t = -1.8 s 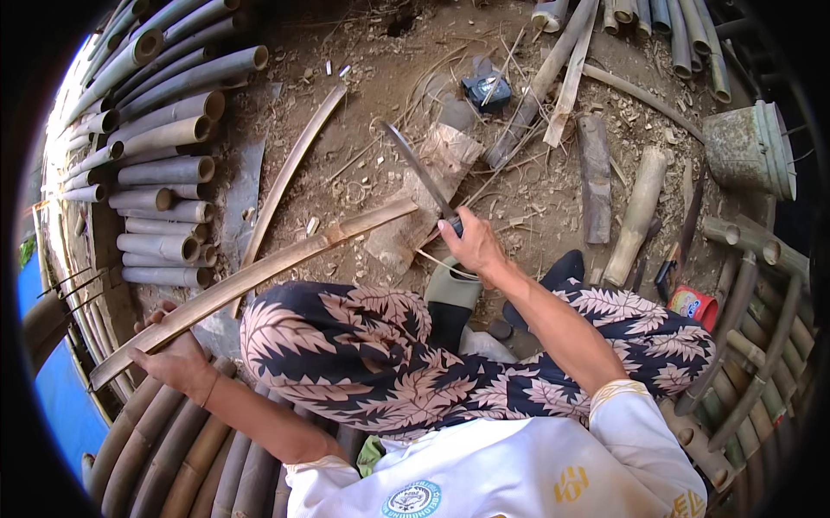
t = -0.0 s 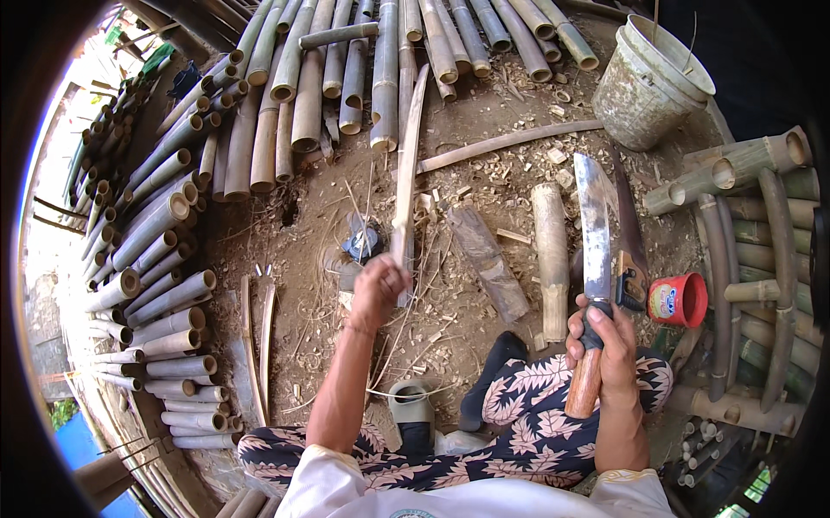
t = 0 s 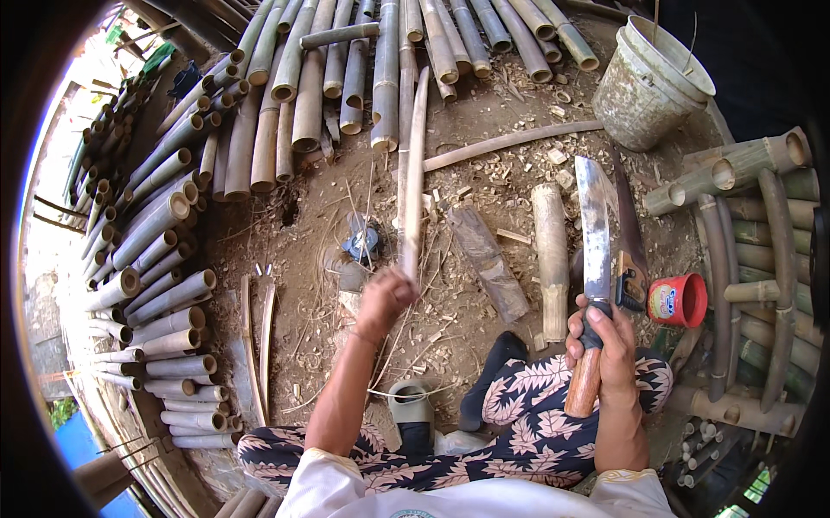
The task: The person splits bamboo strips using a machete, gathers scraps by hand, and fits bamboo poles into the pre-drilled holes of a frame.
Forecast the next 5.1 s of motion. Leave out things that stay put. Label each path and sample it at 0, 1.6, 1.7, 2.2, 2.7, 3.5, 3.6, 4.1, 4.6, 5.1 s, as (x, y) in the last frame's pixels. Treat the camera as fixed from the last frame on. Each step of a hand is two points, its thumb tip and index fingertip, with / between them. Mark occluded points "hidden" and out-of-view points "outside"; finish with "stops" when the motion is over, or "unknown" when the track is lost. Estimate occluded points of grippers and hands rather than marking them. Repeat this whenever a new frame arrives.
machete with wooden handle: (595, 278) (598, 273) (592, 270) (620, 261) (600, 257) (540, 300) (504, 313) (361, 379) (284, 441) (297, 391)
grey split bamboo strip: (415, 181) (388, 226) stops
brown split bamboo strip: (506, 140) (506, 140) (506, 140) (506, 140) (483, 150) (93, 299) (88, 373) hidden (234, 497) (227, 466)
left hand: (413, 279)/(413, 273) (517, 305)/(506, 294) (514, 302)/(504, 292) (402, 189)/(396, 175) (389, 179)/(382, 178) unknown
right hand: (599, 309)/(586, 300) (596, 280)/(582, 269) (596, 271)/(580, 261) (616, 285)/(606, 270) (588, 281)/(581, 270) (533, 338)/(543, 307) (513, 359)/(521, 323) (408, 431)/(411, 403) (340, 475)/(345, 464) (345, 416)/(354, 409)

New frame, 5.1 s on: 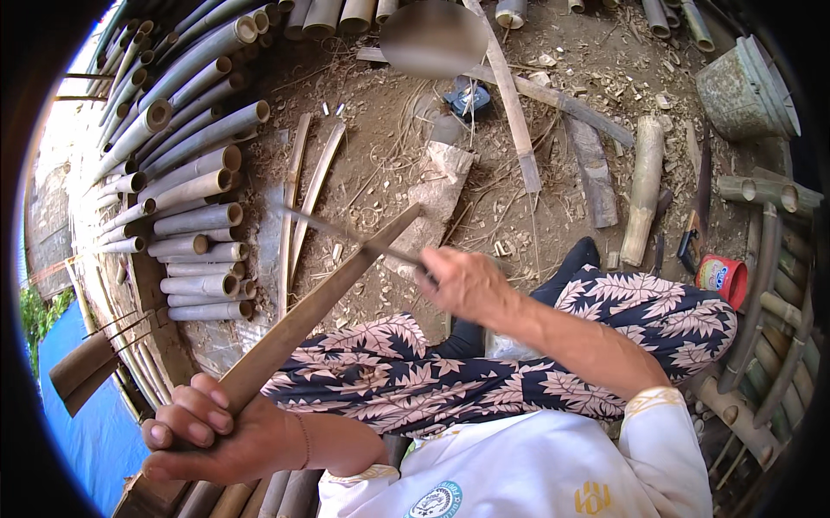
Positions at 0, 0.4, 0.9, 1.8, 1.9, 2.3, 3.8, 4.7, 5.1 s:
machete with wooden handle: (363, 242) (420, 218) (416, 262) (337, 306) (328, 310) (400, 227) (430, 219) (406, 201) (471, 173)
brown split bamboo strip: (288, 334) (290, 311) (275, 379) (287, 347) (287, 347) (289, 337) (298, 342) (271, 328) (286, 293)
left hand: (153, 477)/(170, 434) (135, 446)/(149, 408) (199, 517)/(173, 438) outside/(193, 460) outside/(191, 457) (197, 516)/(188, 452) (191, 505)/(177, 426) (162, 413)/(171, 391) (174, 390)/(193, 365)
right hand: (420, 282)/(434, 275) (458, 239)/(468, 236) (448, 303)/(457, 282) (400, 344)/(414, 332) (402, 328)/(415, 317) (438, 258)/(450, 253) (457, 238)/(470, 236) (440, 241)/(453, 236) (460, 200)/(460, 201)

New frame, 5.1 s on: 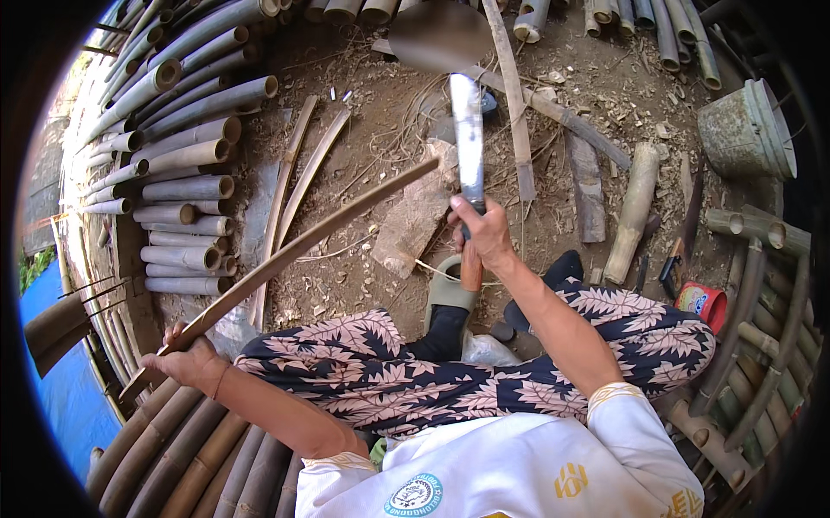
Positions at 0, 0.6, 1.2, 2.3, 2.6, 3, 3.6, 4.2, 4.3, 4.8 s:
machete with wooden handle: (471, 175) (535, 115) (390, 278) (405, 212) (428, 207) (418, 237) (397, 244) (422, 208) (418, 214) (431, 202)
brown split bamboo strip: (275, 264) (479, 49) (240, 342) (245, 314) (246, 312) (234, 365) (293, 374) (283, 342) (278, 341) (244, 359)
left hand: (143, 356)/(165, 333) (431, 131)/(417, 85) (155, 405)/(146, 321) (142, 389)/(148, 342) (142, 388)/(149, 332) (195, 448)/(182, 361) (250, 483)/(246, 415) (209, 455)/(214, 397) (206, 450)/(212, 390) (183, 410)/(166, 367)
right hand: (457, 200)/(456, 202) (549, 88)/(509, 84) (429, 320)/(444, 296) (427, 254)/(443, 246) (446, 240)/(459, 234) (445, 283)/(461, 272) (428, 296)/(441, 287) (442, 250)/(457, 247) (445, 247)/(460, 244) (452, 241)/(467, 240)

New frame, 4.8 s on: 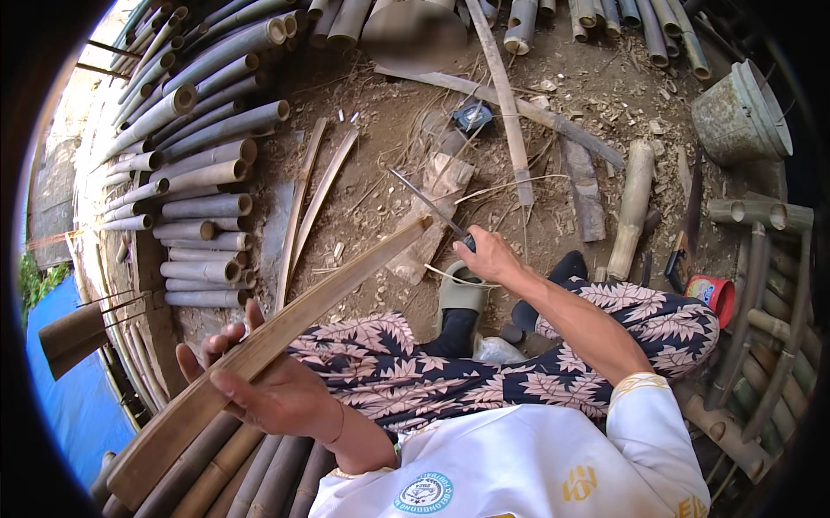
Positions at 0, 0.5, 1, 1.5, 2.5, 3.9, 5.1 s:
machete with wooden handle: (434, 210) (378, 246) (385, 266) (417, 229) (416, 237) (426, 198) (526, 168)
brown split bamboo strip: (266, 343) (279, 335) (291, 340) (298, 328) (314, 316) (269, 321) (201, 146)
left hand: (208, 386)/(194, 351) (216, 360)/(182, 332) (228, 372)/(263, 357) (218, 359)/(255, 361) (221, 347)/(252, 359) (182, 360)/(198, 331) (218, 161)/(195, 145)
right hand: (456, 245)/(471, 244) (428, 274)/(442, 268) (423, 291)/(440, 282) (442, 270)/(457, 262) (422, 263)/(437, 260) (447, 230)/(459, 228) (521, 186)/(525, 197)

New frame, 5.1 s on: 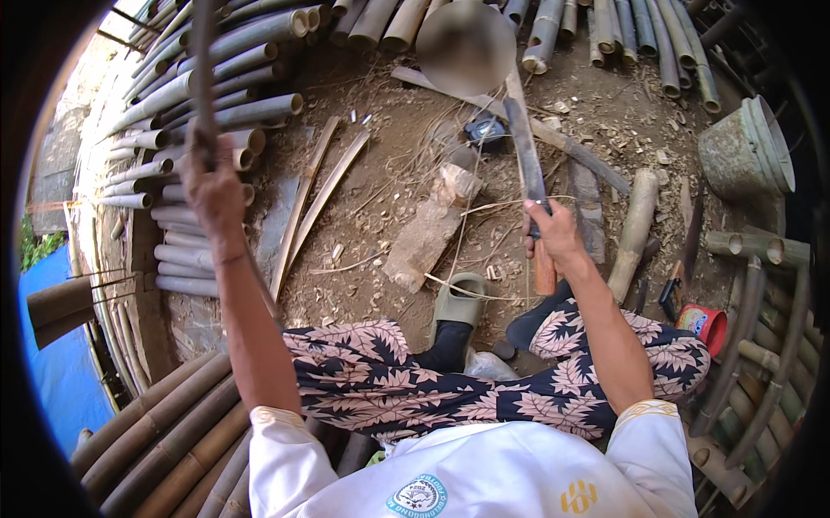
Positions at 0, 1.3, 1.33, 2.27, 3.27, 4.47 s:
machete with wooden handle: (532, 188) (566, 213) (566, 206) (442, 238) (502, 220) (362, 260)
pale split bamboo strip: (517, 97) (525, 144) (526, 140) (145, 374) (186, 373) (314, 299)
brown split bamboo strip: (207, 136) (377, 220) stops
left hand: (224, 153)/(202, 134) (549, 332)/(533, 312) (547, 332)/(528, 312) (107, 430)/(106, 389) (223, 361)/(240, 312) (161, 417)/(182, 371)
right hand: (525, 206)/(528, 217) (552, 210)/(550, 208) (552, 204)/(550, 202) (453, 268)/(459, 231) (518, 288)/(523, 259) (418, 291)/(426, 284)

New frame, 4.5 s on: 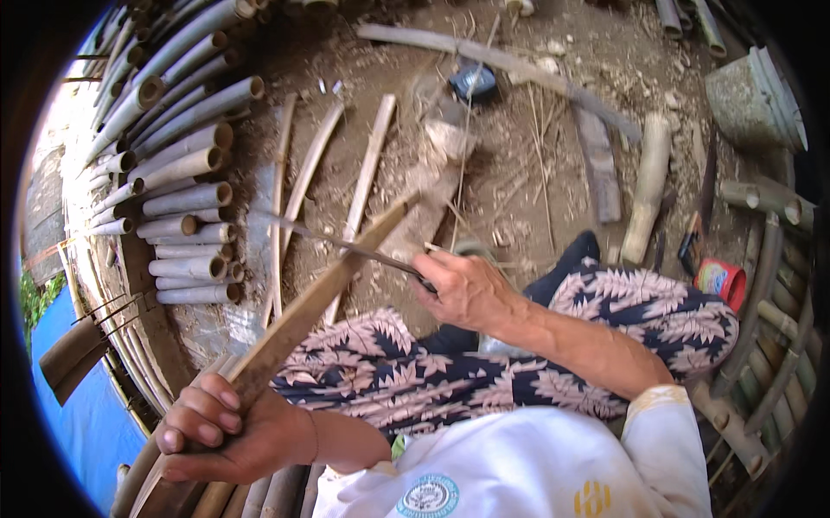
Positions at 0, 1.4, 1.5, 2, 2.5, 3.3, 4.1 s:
machete with wooden handle: (353, 249) (326, 320) (360, 290) (393, 232) (412, 230) (341, 271) (323, 289)
pale split bamboo strip: (288, 330) (296, 369) (297, 372) (297, 350) (288, 341) (292, 365) (277, 350)
left hand: (166, 479)/(172, 429) outside/(215, 463) outside/(219, 466) outside/(204, 460) (202, 512)/(188, 441) (179, 466)/(184, 435) (148, 441)/(182, 419)
right hand: (420, 275)/(429, 267) (415, 359)/(421, 340) (426, 334)/(435, 320) (445, 268)/(455, 265) (460, 250)/(466, 243) (413, 313)/(428, 297) (400, 318)/(414, 303)

